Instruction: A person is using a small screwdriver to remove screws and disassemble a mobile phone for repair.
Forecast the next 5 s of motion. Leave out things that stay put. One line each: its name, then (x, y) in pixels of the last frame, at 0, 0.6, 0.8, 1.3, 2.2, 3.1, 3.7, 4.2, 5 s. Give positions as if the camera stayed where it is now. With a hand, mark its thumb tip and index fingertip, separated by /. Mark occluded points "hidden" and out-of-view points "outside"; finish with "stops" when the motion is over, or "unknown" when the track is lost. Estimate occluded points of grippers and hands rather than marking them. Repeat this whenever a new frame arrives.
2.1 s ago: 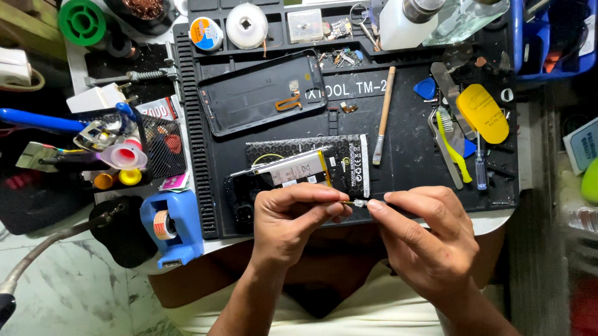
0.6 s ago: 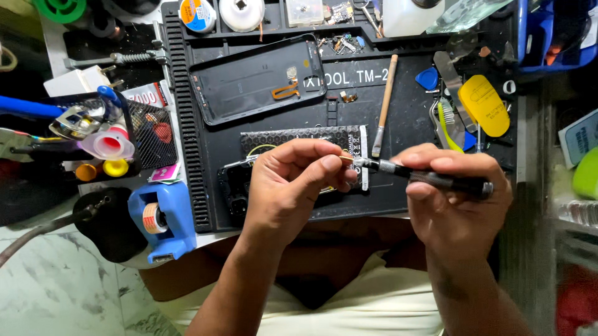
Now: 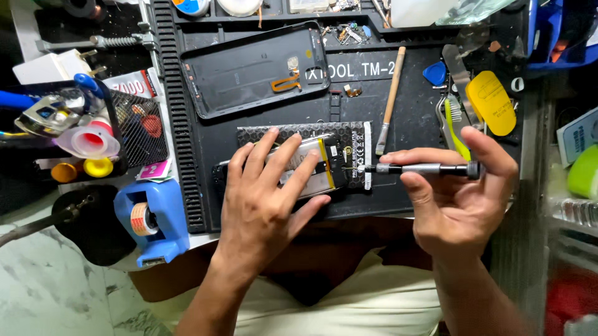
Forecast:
silver and black precision screwdriver: (419, 169) (385, 175) (383, 175) (354, 185) hidden (341, 184) (345, 183) (345, 184) (360, 178)
right hand: (409, 176)/(467, 136) (374, 184)/(414, 143) (371, 183)/(410, 144) (363, 187)/(370, 195) (347, 171)/(347, 176) (346, 177)/(349, 176) (348, 184)/(347, 173) (353, 181)/(340, 178) (343, 177)/(337, 168)

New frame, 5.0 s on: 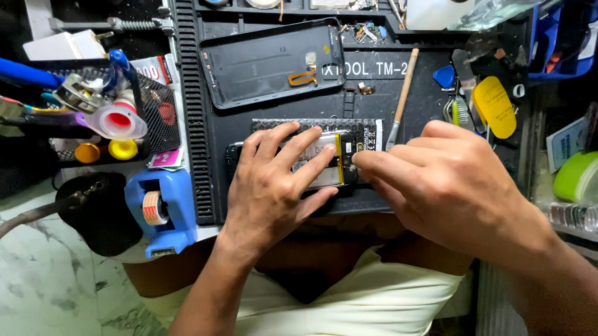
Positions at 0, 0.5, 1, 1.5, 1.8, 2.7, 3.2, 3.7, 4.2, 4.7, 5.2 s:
silver and black precision screwdriver: (383, 171) (393, 167) (428, 157) (426, 172) (421, 174) (409, 176) (406, 175) (419, 190) (404, 194) (376, 182) (373, 188)
left hand: (334, 188)/(330, 149) (334, 189)/(331, 149) (334, 184)/(330, 147) (335, 183)/(327, 129) (337, 183)/(329, 130) (335, 183)/(328, 131) stops
right hand: (365, 170)/(361, 160) (365, 174)/(383, 132) (396, 161)/(430, 133) (399, 174)/(435, 153) (396, 176)/(431, 154) (383, 179)/(409, 157) (380, 175)/(391, 164) (392, 195)/(411, 175) (380, 195)/(417, 171) (381, 197)/(391, 191) (379, 196)/(369, 176)

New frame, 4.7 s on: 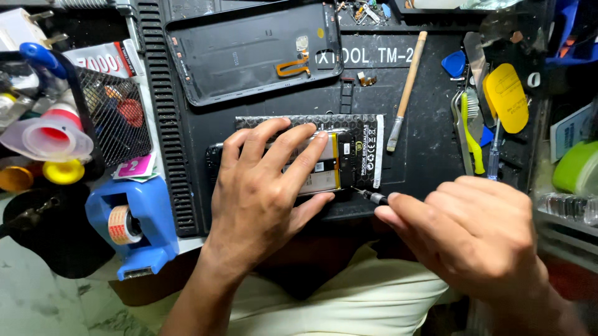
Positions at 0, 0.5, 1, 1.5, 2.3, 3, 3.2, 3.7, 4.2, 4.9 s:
silver and black precision screwdriver: (377, 198) (374, 204) (384, 210) (374, 207) (375, 215) (376, 222) (377, 221) (377, 219) (376, 208) (382, 200)
left hand: (329, 196)/(321, 135) (328, 199)/(321, 139) (327, 199)/(321, 140) (327, 198)/(322, 139) (316, 161)/(309, 126) (295, 83)/(306, 70) (303, 96)/(311, 80) (295, 102)/(291, 64) (266, 106)/(270, 93) (281, 109)/(305, 69)
right hand: (383, 216)/(395, 209) (380, 213)/(369, 191) (386, 215)/(388, 203) (385, 219)/(384, 200) (388, 213)/(374, 214) (390, 225)/(377, 215) (393, 226)/(381, 216) (391, 227)/(384, 219) (396, 227)/(387, 218) (398, 227)/(387, 213)

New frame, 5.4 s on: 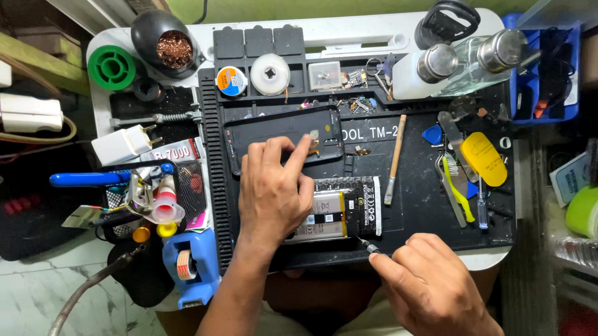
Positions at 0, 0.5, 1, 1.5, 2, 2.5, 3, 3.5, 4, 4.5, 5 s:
black phone back cover: (283, 136) (285, 139) (284, 140) (284, 139) (283, 139) (284, 138) (284, 139) (290, 134) (298, 125) (296, 124) (290, 128)
left hand: (297, 175)/(303, 134) (304, 172)/(305, 167) (311, 171)/(316, 155) (305, 163)/(303, 164) (282, 146)/(287, 140) (279, 150)/(282, 144) (287, 155)/(290, 136) (274, 169)/(286, 111) (281, 158)/(301, 105) (288, 159)/(297, 102) (318, 226)/(295, 159)

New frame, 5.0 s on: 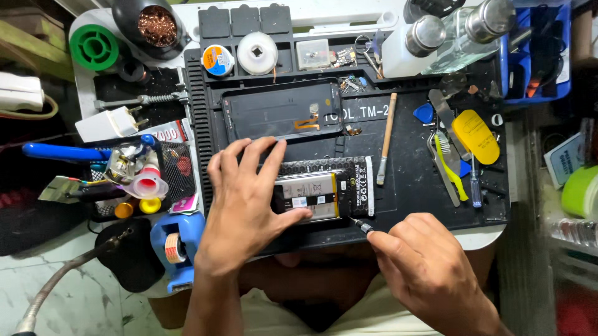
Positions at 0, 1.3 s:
opened phone with exposed battery: (298, 198) (306, 209)
black bubble-wrap pouch: (323, 165) (329, 197)
left hand: (309, 212)/(284, 144) (297, 221)/(293, 202)

